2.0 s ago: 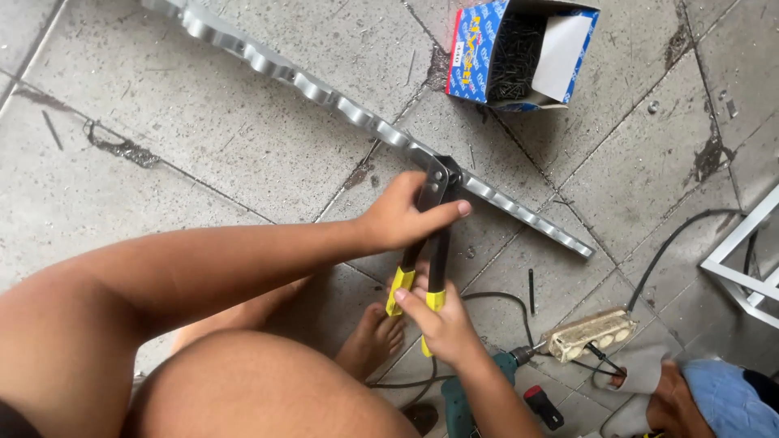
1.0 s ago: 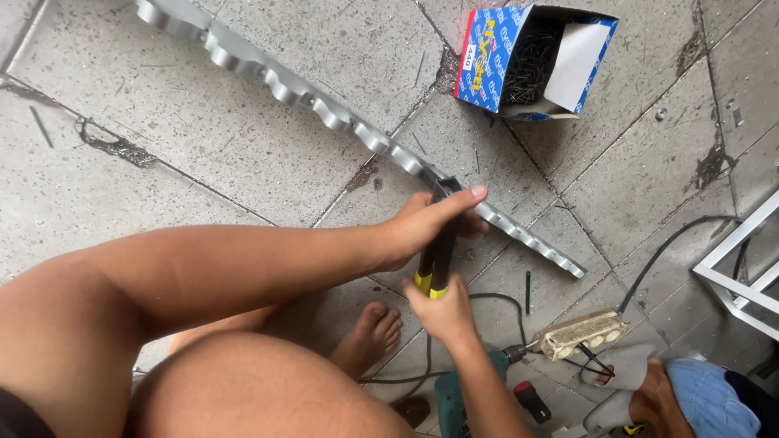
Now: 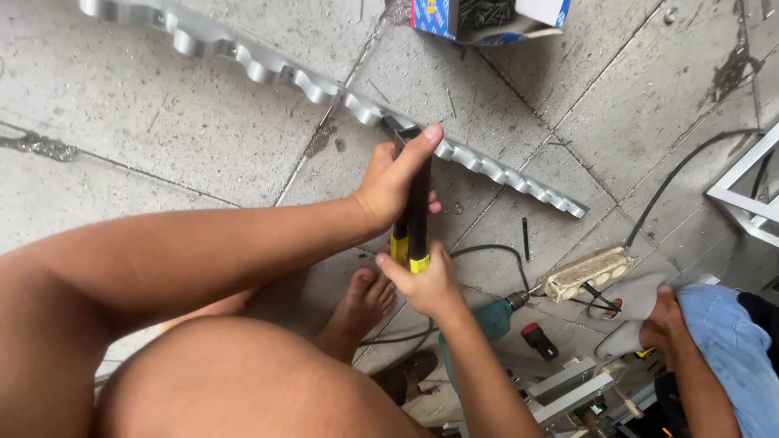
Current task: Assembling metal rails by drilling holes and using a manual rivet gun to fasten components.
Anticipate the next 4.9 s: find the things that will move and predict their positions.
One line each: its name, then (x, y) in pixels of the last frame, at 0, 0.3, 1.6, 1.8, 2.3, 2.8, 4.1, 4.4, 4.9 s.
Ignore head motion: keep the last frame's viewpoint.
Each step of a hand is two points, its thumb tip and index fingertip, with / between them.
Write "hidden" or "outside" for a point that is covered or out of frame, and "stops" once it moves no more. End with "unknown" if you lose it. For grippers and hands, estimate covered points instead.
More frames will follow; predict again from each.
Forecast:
black rivet gun with yellow grips: (413, 204) (410, 199) (419, 217) (421, 215) (413, 198) (446, 249) (338, 303) (382, 299) (425, 296)
long scalloped aluminium rail: (368, 112) (362, 114) (360, 126) (365, 118) (363, 119) (355, 113) stops
silver blind rivet: hidden hidden hidden hidden hidden hidden hidden outside (474, 265)
left hand: (438, 128)/(425, 164) (435, 127)/(429, 169) (437, 145)/(428, 165) (441, 136)/(430, 166) (435, 134)/(427, 162) (480, 267)/(457, 232) (342, 360)/(348, 293) (373, 348)/(385, 297) (396, 308)/(401, 282)
right hand: (378, 265)/(411, 254) (378, 248)/(400, 250) (429, 303)/(429, 288) (391, 281)/(403, 265) (388, 240)/(403, 253) (419, 323)/(411, 283) outside (538, 8)/outside (496, 253)/(499, 256)

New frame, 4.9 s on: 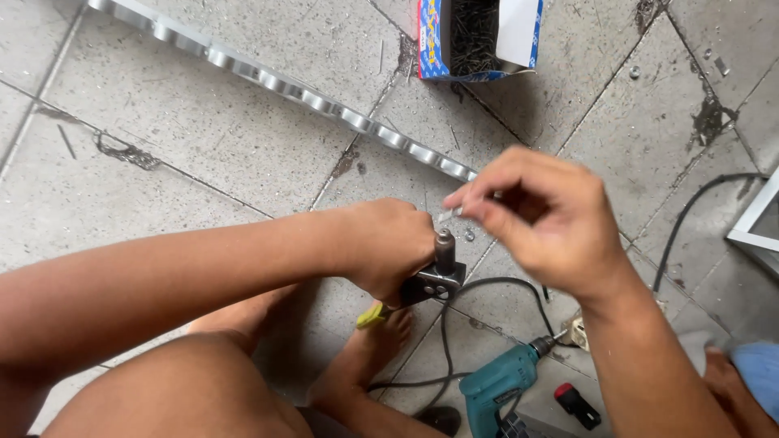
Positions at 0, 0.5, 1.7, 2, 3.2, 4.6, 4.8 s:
black rivet gun with yellow grips: (426, 283) (428, 291) (398, 262) (402, 236) (450, 221) (447, 236) (445, 230)
silver blind rivet: (450, 213) (455, 247) (397, 169) (373, 135) hidden hidden hidden
silver blind rivet: hidden hidden (529, 68) (502, 70) (402, 77) stops
left hand: (400, 294)/(404, 270) (396, 296)/(406, 274) (404, 290)/(393, 271) (424, 241)/(427, 210) (439, 181)/(437, 223) (458, 203)/(433, 240) (462, 197)/(437, 236)
right hand: (468, 204)/(468, 202) (477, 241)/(468, 237) (525, 88)/(530, 57) (456, 198)/(449, 145) (454, 286)/(451, 255) (419, 290)/(432, 286) (412, 279)/(425, 281)

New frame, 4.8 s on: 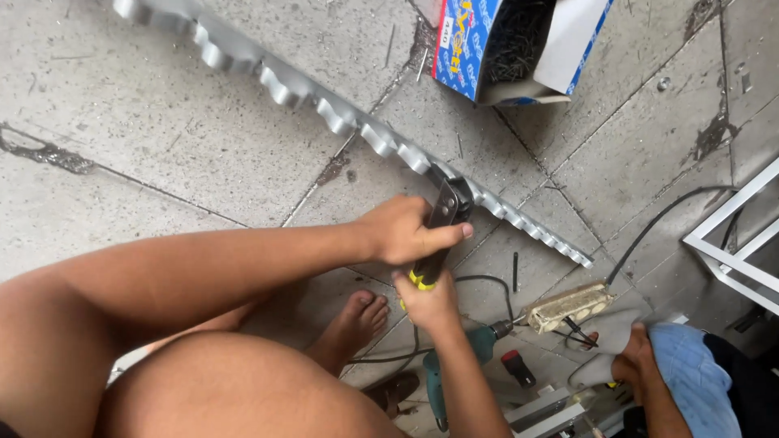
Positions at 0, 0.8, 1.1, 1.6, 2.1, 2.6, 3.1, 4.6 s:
black rivet gun with yellow grips: (438, 238) (443, 260) (436, 259) (430, 258) (431, 253) (436, 261) (434, 247) (445, 243)
long scalloped aluminium rail: (380, 139) (418, 169) (415, 171) (417, 178) (410, 171) (422, 174) (417, 164) (430, 160)
left hand: (473, 229)/(431, 250) (468, 229)/(454, 241) (471, 223)/(462, 236) (469, 246)/(457, 258) (450, 204)/(453, 251) (452, 195)/(457, 248) (438, 170)/(452, 237) (498, 210)/(464, 232)
right hand: (393, 278)/(407, 279) (431, 338)/(429, 328) (406, 316)/(407, 309) (385, 300)/(388, 290) (389, 301)/(403, 296) (415, 316)/(426, 296) (408, 274)/(418, 290) (394, 286)/(395, 289)

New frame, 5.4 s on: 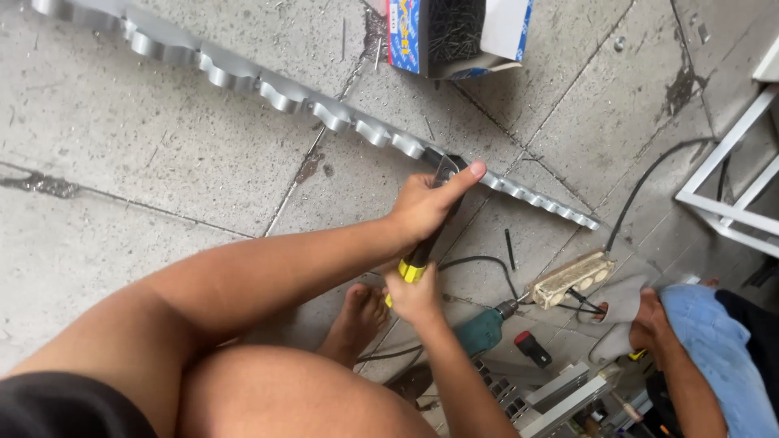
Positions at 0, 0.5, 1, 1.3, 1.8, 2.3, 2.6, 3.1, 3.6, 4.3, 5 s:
black rivet gun with yellow grips: (430, 226) (427, 228) (433, 239) (421, 226) (425, 233) (429, 236) (448, 257) (468, 284) (440, 284) (432, 266) (445, 283)
long scalloped aluminium rail: (408, 144) (409, 149) (414, 149) (410, 145) (417, 144) (409, 156) (409, 171) (401, 173) stops
left hand: (476, 172)/(454, 211) (450, 165)/(442, 203) (440, 186)/(438, 211) (430, 164)/(442, 214) (438, 179)/(436, 212) (465, 195)/(448, 218) (479, 239)/(458, 252) (498, 306)/(471, 291) (412, 215)/(421, 185) (419, 168)/(413, 172) (412, 173)/(448, 142)
right hand: (382, 272)/(391, 274) (386, 269)/(403, 278) (434, 332)/(434, 321) (390, 264)/(403, 274) (405, 310)/(416, 278) (402, 299)/(416, 285) (470, 376)/(459, 344) (467, 393)/(451, 353) (451, 288)/(437, 302) (441, 264)/(457, 250) (417, 184)/(418, 187)

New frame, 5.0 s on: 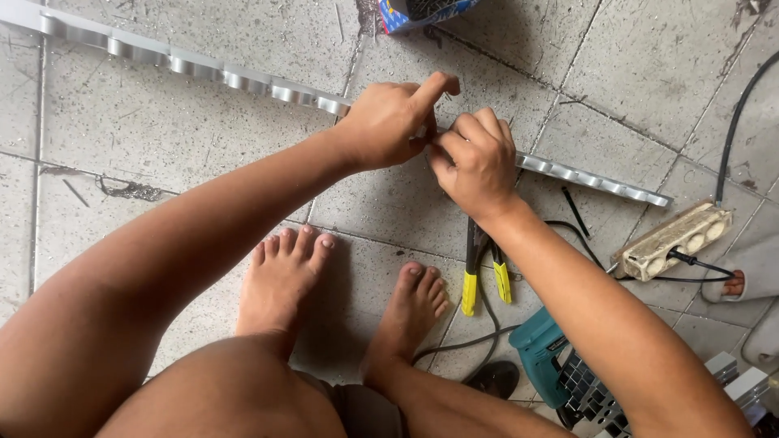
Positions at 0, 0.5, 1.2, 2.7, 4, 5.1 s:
black rivet gun with yellow grips: (483, 240) (483, 240) (483, 240) (476, 204) (474, 194) (464, 194)
long scalloped aluminium rail: (408, 125) (414, 127) (420, 127) (405, 116) (400, 112) (411, 123)
left hand: (431, 133)/(451, 86) (428, 136)/(433, 125) (438, 137)/(431, 132) (435, 131)/(441, 126) (444, 121)/(440, 119) (476, 147)/(482, 183)
right hand: (437, 142)/(437, 144) (444, 149)/(445, 154) (456, 159)/(451, 148) (455, 197)/(480, 201) (452, 194)/(497, 191) (450, 242)/(498, 196)

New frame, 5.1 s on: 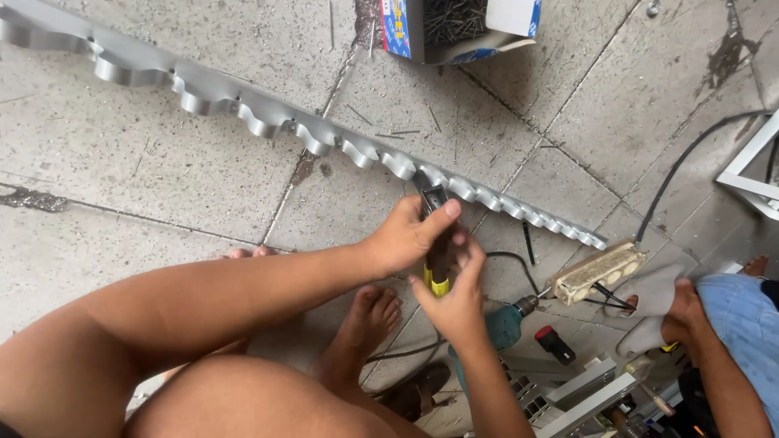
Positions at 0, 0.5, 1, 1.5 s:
black rivet gun with yellow grips: (437, 237) (426, 245) (426, 239) (432, 254)
left hand: (463, 202)/(459, 234) (423, 183)/(445, 238) (405, 169)/(432, 229) (414, 174)/(438, 228)
right hand: (413, 276)/(465, 236) (412, 293)/(430, 260) (424, 283)/(442, 272) (436, 347)/(455, 275)

